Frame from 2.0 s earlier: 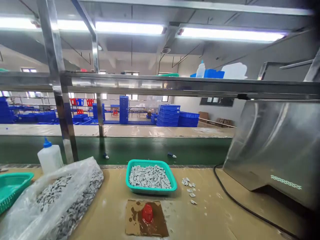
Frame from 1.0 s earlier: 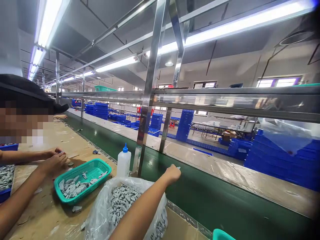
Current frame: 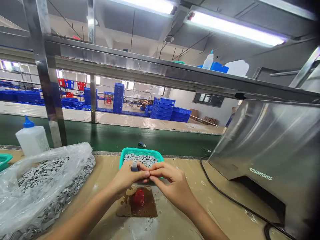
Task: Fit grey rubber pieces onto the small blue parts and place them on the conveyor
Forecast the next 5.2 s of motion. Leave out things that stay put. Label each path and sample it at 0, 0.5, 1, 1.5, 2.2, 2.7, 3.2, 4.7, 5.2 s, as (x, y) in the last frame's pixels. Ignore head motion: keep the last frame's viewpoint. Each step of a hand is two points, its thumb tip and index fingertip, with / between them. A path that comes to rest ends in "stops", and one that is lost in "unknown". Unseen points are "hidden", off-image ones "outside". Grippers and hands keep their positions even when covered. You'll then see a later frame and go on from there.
small blue part with grey tip: (135, 167) (141, 172) (134, 160) (140, 165) (140, 164) (113, 132) (90, 140) hidden hidden
small blue part with grey tip: (142, 145) (142, 145) (142, 145) (142, 145) (142, 145) hidden hidden (131, 152) (137, 157)
small grey rubber piece: hidden (159, 185) (152, 198) (152, 196) (145, 166) hidden hidden hidden hidden
small grey rubber piece: hidden hidden hidden hidden hidden hidden hidden (151, 189) (153, 196)
left hand: (152, 171)/(148, 172) (143, 184)/(146, 173) (136, 170)/(138, 161) (143, 171)/(143, 162) (146, 168)/(144, 163) (116, 132)/(116, 132) (112, 137)/(111, 135) (139, 158)/(138, 157) (143, 162)/(144, 157)
right hand: (153, 174)/(148, 175) (162, 190)/(159, 190) (155, 198)/(152, 201) (156, 195)/(154, 198) (147, 172)/(143, 169) (154, 164)/(148, 159) (156, 165)/(152, 164) (156, 185)/(153, 185) (155, 197)/(151, 199)

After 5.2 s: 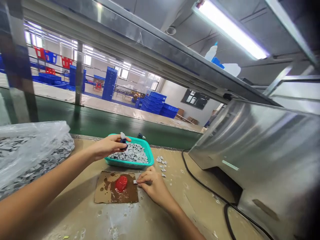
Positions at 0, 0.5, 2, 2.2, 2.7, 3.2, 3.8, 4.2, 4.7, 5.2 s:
small blue part with grey tip: (123, 140) (124, 142) (127, 140) (124, 135) (90, 118) (80, 126) (80, 126) hidden hidden hidden
small blue part with grey tip: (142, 137) (142, 137) (142, 137) (142, 137) (142, 137) (135, 142) (123, 152) (123, 148) (124, 143) (128, 148)
small grey rubber piece: (135, 181) (133, 185) (132, 143) hidden hidden hidden hidden hidden hidden hidden
small grey rubber piece: hidden hidden hidden hidden hidden hidden (137, 158) (138, 165) (132, 180) (139, 169)
left hand: (129, 146)/(131, 142) (121, 142)/(127, 141) (135, 146)/(130, 143) (128, 136)/(129, 135) (96, 122)/(93, 120) (109, 128)/(107, 126) (138, 158)/(133, 160) (133, 152)/(134, 147) (129, 148)/(129, 142) (131, 147)/(134, 145)
right hand: (137, 182)/(132, 184) (135, 186)/(132, 184) (134, 147)/(131, 147) (129, 150)/(125, 140) (127, 150)/(128, 150) (141, 146)/(137, 149) (140, 158)/(134, 158) (142, 167)/(138, 170) (137, 180)/(132, 184) (143, 170)/(138, 173)

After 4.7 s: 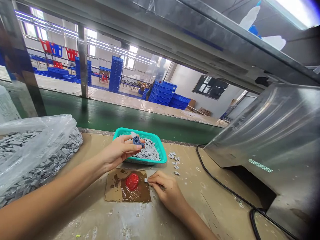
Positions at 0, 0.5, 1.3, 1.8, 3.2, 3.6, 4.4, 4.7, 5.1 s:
small blue part with grey tip: (137, 140) (143, 146) (144, 145) (147, 152) hidden (86, 117) stops
small grey rubber piece: (146, 180) (155, 170) (161, 156) (150, 149) hidden hidden hidden hidden hidden
small grey rubber piece: hidden hidden hidden hidden hidden hidden (152, 143) (165, 152) (188, 171)
left hand: (143, 146)/(142, 139) (145, 145)/(148, 143) (147, 149)/(144, 146) (150, 155)/(148, 152) (112, 121)/(110, 112) (137, 139)/(143, 136) (153, 142)/(156, 143) (173, 146)/(165, 149) (188, 139)/(183, 136)
right hand: (152, 180)/(146, 184) (159, 172)/(154, 174) (162, 161)/(160, 161) (154, 155)/(150, 153) (136, 148)/(136, 147) (136, 151)/(137, 148) (153, 143)/(152, 150) (169, 148)/(165, 148) (191, 176)/(184, 167)

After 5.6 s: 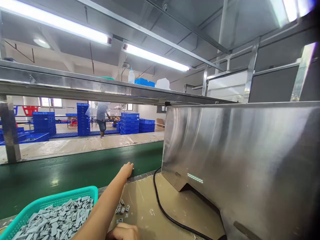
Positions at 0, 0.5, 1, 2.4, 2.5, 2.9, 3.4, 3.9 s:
small blue part with grey tip: (111, 173) (99, 181) outside outside outside outside outside outside
left hand: (136, 171)/(135, 167) (104, 176)/(109, 179) outside/(13, 236) outside outside outside outside outside

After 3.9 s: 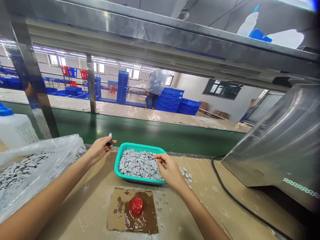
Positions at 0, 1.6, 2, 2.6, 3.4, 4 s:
small blue part with grey tip: (109, 141) hidden hidden (88, 142) (88, 142) hidden
right hand: (159, 165)/(153, 161) (154, 172)/(147, 170) (152, 175)/(146, 172) (146, 166)/(148, 170) (150, 164)/(147, 157) (153, 168)/(146, 167)

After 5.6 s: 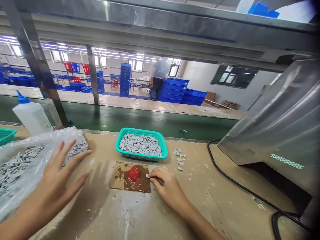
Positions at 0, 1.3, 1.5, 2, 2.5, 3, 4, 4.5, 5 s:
small blue part with grey tip: (182, 131) (167, 115) (144, 121) (131, 154) (127, 151) (114, 134) (109, 126) (108, 123) (108, 123)
small grey rubber piece: (147, 176) (148, 178) (149, 178) (146, 153) (135, 154) hidden hidden hidden hidden
small grey rubber piece: hidden hidden hidden hidden hidden hidden hidden (164, 144) (171, 158)
left hand: (78, 171)/(84, 152) (169, 121)/(168, 117) (147, 128)/(148, 125) (139, 161)/(135, 155) (139, 159)/(134, 154) (115, 133)/(121, 130) (120, 121)/(119, 116) (145, 131)/(150, 127) (202, 136)/(201, 134)

